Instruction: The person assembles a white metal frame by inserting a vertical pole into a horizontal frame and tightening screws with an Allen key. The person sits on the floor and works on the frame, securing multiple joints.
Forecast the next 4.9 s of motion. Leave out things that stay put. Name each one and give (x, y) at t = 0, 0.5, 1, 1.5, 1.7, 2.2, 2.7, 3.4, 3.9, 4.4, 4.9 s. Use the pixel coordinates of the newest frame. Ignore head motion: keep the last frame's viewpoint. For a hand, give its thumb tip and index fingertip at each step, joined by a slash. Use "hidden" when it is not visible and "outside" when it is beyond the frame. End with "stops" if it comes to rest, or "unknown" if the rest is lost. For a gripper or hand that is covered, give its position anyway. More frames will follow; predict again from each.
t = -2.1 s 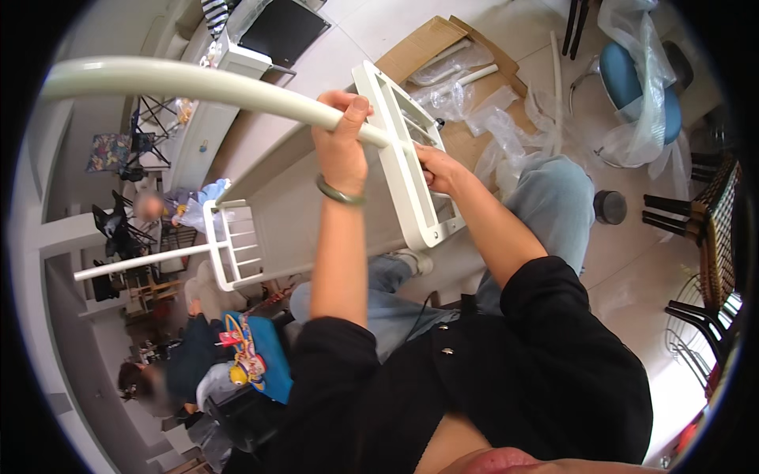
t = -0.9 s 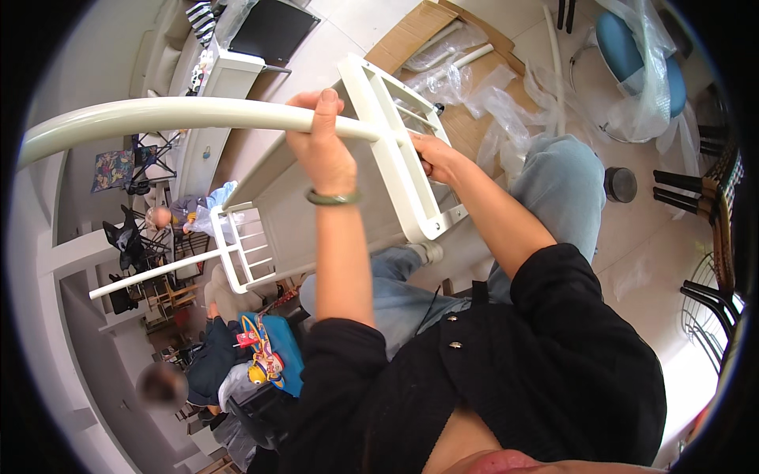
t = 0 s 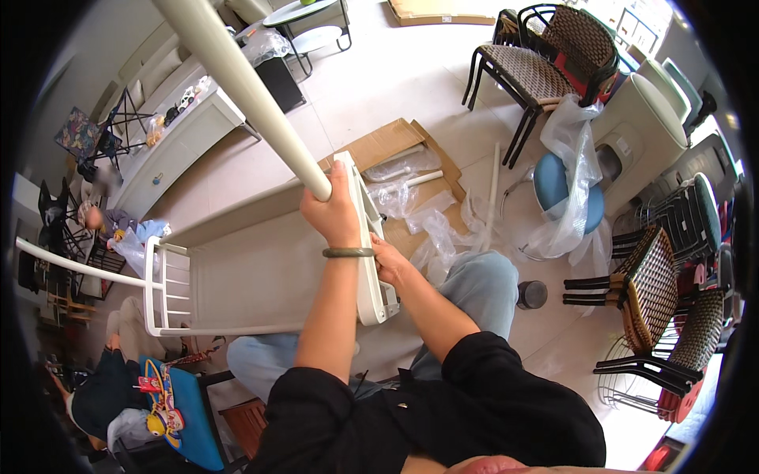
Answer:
white metal cradle frame: (267, 263) (264, 263) (279, 277) (306, 270) (307, 267) (307, 268) (312, 270) (315, 266) (245, 266) (252, 280) (250, 280)
white metal pole: (243, 83) (256, 97) (244, 115) (252, 141) (252, 138) (255, 150) (258, 146) (254, 149) (304, 90) (319, 67) (314, 68)
left hand: (340, 166)/(337, 183) (342, 169)/(340, 188) (337, 170)/(325, 179) (342, 179)/(324, 191) (339, 171)/(327, 179) (327, 171)/(323, 186) (336, 177)/(322, 197) (332, 165)/(332, 190) (354, 168)/(340, 171) (360, 167)/(354, 186) (350, 170)/(343, 177)
right hand: (360, 237)/(356, 233) (363, 236)/(355, 233) (363, 236)/(352, 236) (355, 244)/(348, 244) (359, 244)/(351, 242) (356, 245)/(349, 242) (354, 246)/(347, 241) (355, 241)/(347, 234) (368, 243)/(360, 233) (374, 236)/(366, 235) (377, 238)/(363, 236)

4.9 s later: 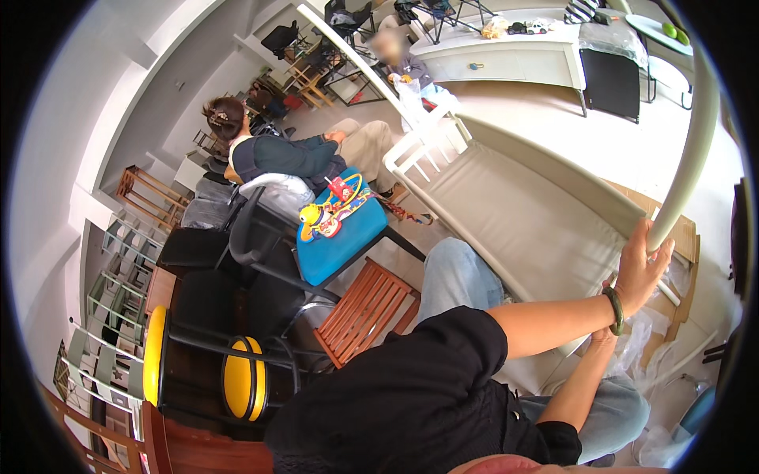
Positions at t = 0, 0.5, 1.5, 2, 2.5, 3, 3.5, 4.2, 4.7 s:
white metal cradle frame: (522, 219) (523, 216) (520, 217) (521, 219) (521, 217) (520, 217) (522, 218) (515, 219) (566, 254)
white metal pole: (700, 136) (703, 137) (700, 137) (702, 141) (709, 137) (710, 145) (714, 153) (706, 150) (630, 112)
left hand: (668, 241)/(659, 239) (666, 268)/(655, 255) (674, 233)/(664, 226) (680, 251)/(661, 253) (674, 241)/(660, 238) (676, 238)/(661, 247) (675, 244)/(662, 233) (671, 259)/(661, 254) (644, 265)/(636, 262)
right hand: (616, 297)/(610, 283) (611, 290)/(609, 284) (611, 287)/(610, 280) (610, 291)/(610, 283) (613, 290)/(612, 283) (615, 295)/(616, 284) (619, 295)/(618, 287) (614, 297)/(613, 288) (618, 314)/(614, 316)

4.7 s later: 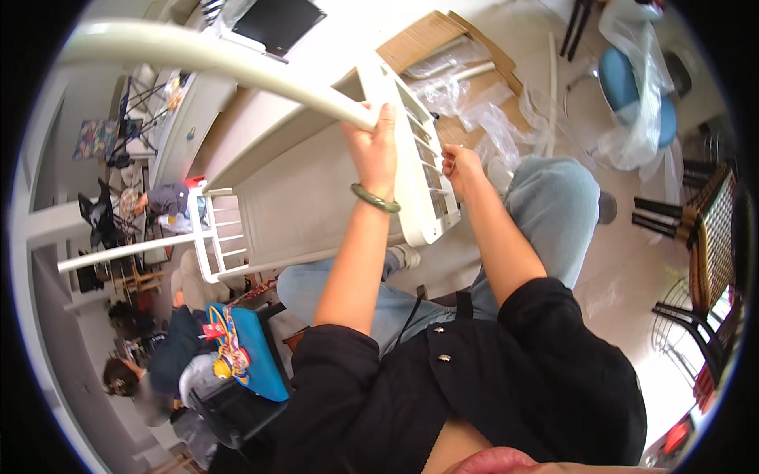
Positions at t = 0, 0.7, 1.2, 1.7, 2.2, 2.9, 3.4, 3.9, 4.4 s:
white metal cradle frame: (320, 196) (347, 186) stops
white metal pole: (225, 59) (223, 118) (221, 115) (219, 117) (214, 118) (206, 121) (210, 110) (220, 111) (222, 116)
metal Allen key: hidden (419, 131) (401, 151) stops
left hand: (385, 106)/(378, 114) (391, 124)/(392, 132) (395, 132)/(399, 128) (393, 133)/(391, 128) (381, 139)/(392, 127) stops
right hand: (445, 143)/(445, 149) (418, 145)/(410, 141) (403, 154)/(394, 147) (402, 157)/(394, 153) (410, 154)/(407, 149) (405, 154)/(404, 152) (410, 154)/(406, 152) (416, 151)/(406, 153) (401, 141)/(397, 153)

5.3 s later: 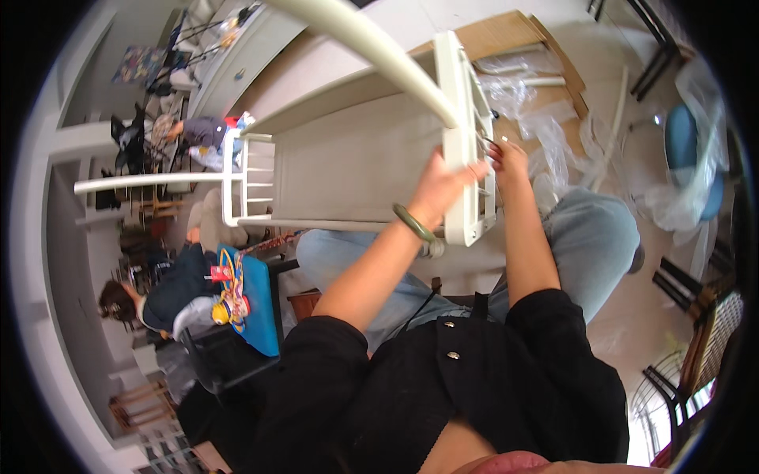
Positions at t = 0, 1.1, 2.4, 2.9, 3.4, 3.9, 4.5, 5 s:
white metal cradle frame: (356, 160) (337, 169) (305, 172) (316, 165) stops
white metal pole: (362, 38) (264, 41) (104, 156) (134, 134) (140, 133) (133, 130) (129, 133) (128, 133)
metal Allen key: (490, 141) (468, 124) (377, 142) (325, 132) (333, 138) (320, 131) (319, 134) (315, 138)
left hand: (486, 164)/(473, 145) (401, 202)/(394, 175) (184, 189)/(205, 177) (220, 178)/(235, 169) (218, 189)/(234, 174) (174, 117)/(198, 106) (185, 114)/(199, 115) (186, 113)/(202, 111)
right hand: (499, 140)/(494, 140) (459, 131)/(446, 130) (398, 138)/(400, 139) (334, 131)/(322, 128) (343, 143)/(325, 135) (329, 130)/(313, 124) (329, 133)/(314, 128) (319, 145)/(309, 139)

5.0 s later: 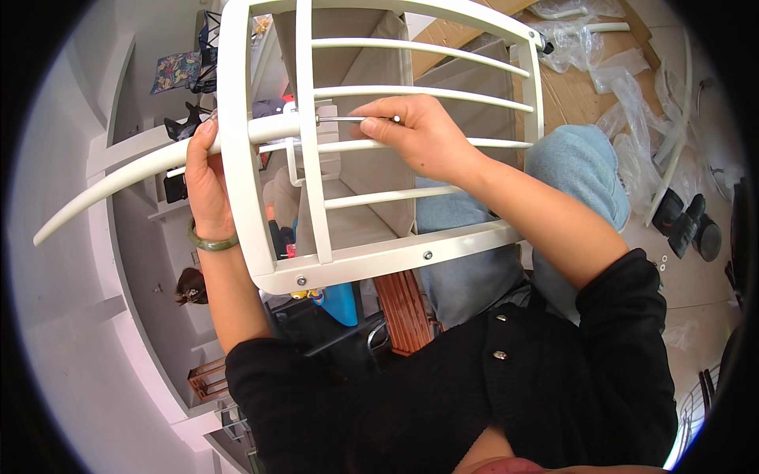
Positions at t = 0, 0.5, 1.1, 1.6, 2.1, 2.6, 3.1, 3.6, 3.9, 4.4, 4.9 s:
white metal pole: (154, 162) (157, 160) (150, 163) (155, 159) (156, 160) (154, 159) (154, 153) (163, 145) (168, 145) (175, 149) (172, 153)
metal Allen key: (358, 118) (350, 119) (342, 118) (337, 116) (334, 115) (333, 112) (353, 112) (372, 112) (376, 107) (367, 112) (374, 116)
left hand: (209, 125)/(227, 117) (212, 124)/(227, 121) (213, 121)/(226, 121) (215, 120)/(229, 120) (214, 119)/(231, 120) (224, 124)/(245, 112) (343, 116)/(354, 103) (342, 116)/(357, 105) (344, 111)/(361, 101) (347, 116)/(361, 101) (356, 123)/(375, 103)
right hand: (362, 126)/(352, 120) (363, 124)/(368, 117) (356, 118)/(356, 110) (349, 118)/(350, 112) (338, 113)/(345, 119) (342, 112)/(349, 107) (341, 107)/(367, 108) (397, 134)/(400, 120) (397, 102)/(399, 103) (388, 95)/(388, 116) (392, 117)/(395, 111)

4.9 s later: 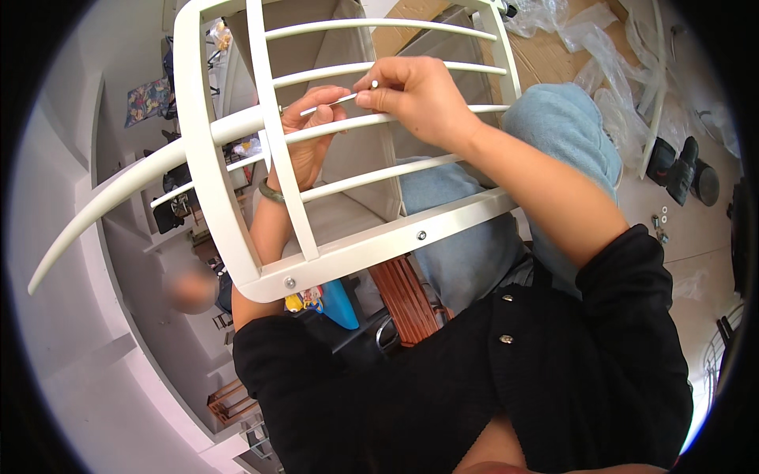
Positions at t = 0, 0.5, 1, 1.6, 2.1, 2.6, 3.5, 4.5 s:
metal Allen key: (340, 101) (326, 101) (325, 99) (325, 96) (324, 98) (329, 97) (335, 94) (353, 139)
left hand: (322, 110)/(339, 87) (295, 116)/(311, 97) (296, 113)/(311, 103) (291, 110)/(305, 98) (284, 118)/(293, 101) (300, 113)/(315, 96) (304, 109)/(320, 93) (258, 103)/(295, 79)
right hand: (359, 98)/(361, 92) (364, 103)/(356, 97) (365, 100)/(351, 92) (363, 100)/(344, 85) (361, 102)/(339, 89) (344, 104)/(337, 89) (358, 89)/(356, 86) (319, 112)/(323, 110)

